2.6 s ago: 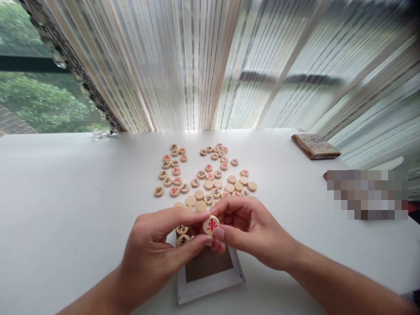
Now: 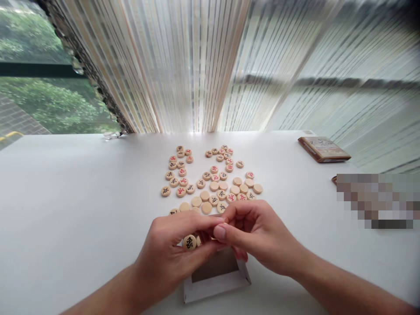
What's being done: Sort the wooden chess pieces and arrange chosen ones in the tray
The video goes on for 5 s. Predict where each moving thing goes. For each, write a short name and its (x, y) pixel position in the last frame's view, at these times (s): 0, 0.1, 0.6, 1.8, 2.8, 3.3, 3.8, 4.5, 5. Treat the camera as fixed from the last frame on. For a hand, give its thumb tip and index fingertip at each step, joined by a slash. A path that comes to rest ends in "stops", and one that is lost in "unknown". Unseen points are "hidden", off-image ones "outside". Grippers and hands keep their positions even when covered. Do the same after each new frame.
round wooden chess piece with red chariot character: (219, 229) (219, 229) (219, 225) (220, 231) (217, 222) (216, 219) (216, 222) (229, 215) (239, 235)
left hand: (220, 237)/(230, 227) (221, 238)/(230, 230) (216, 235)/(220, 217) (218, 238)/(224, 224) (214, 235)/(219, 216) (210, 229)/(215, 219) (207, 229)/(218, 227) (195, 218)/(212, 220) (192, 210)/(206, 213)
right hand: (209, 244)/(223, 237) (211, 239)/(224, 239) (219, 242)/(217, 234) (213, 243)/(222, 239) (214, 241)/(221, 231) (213, 240)/(217, 224) (210, 247)/(212, 221) (229, 229)/(228, 223) (238, 248)/(237, 239)

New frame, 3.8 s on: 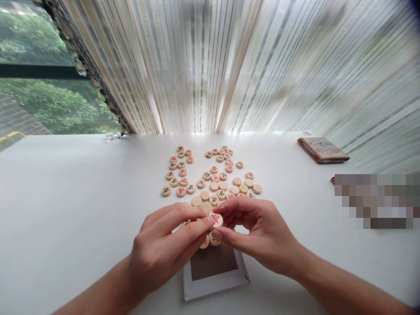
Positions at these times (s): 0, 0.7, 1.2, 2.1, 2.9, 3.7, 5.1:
round wooden chess piece with red chariot character: (215, 220) (229, 214) (239, 234) (228, 245) (227, 239) stops
left hand: (207, 228)/(218, 225) (195, 216)/(212, 219) (192, 209)/(206, 212) (199, 214)/(210, 218) (199, 215)/(212, 218) (199, 216)/(214, 219) (168, 179)/(172, 177)
right hand: (209, 245)/(212, 219) (229, 227)/(228, 221) (238, 246)/(237, 238) (235, 249)/(232, 257) (235, 244)/(233, 257) (229, 241)/(228, 239) (247, 186)/(248, 194)

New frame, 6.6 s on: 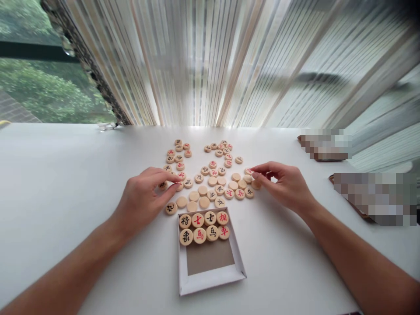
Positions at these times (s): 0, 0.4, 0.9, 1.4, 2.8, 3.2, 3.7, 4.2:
round wooden chess piece with red chariot character: (248, 179) (248, 179) (247, 179) (247, 178) (257, 173) (264, 164) (239, 195) (224, 216)
left hand: (179, 184)/(181, 182) (178, 184)/(181, 182) (179, 184)/(181, 182) (179, 183)/(180, 182) (179, 182)/(180, 181) (177, 183)/(179, 181) (196, 194)/(199, 192) (223, 213)/(230, 207)
right hand: (253, 172)/(250, 171) (248, 180)/(245, 177) (246, 182)/(243, 178) (245, 182)/(241, 176) (259, 170)/(252, 165) (267, 167)/(259, 159) (239, 196)/(237, 193) (224, 223)/(226, 214)

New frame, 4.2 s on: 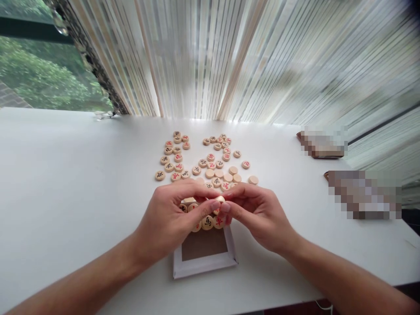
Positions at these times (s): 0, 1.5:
right hand: (220, 212)/(222, 204) (227, 200)/(222, 201)

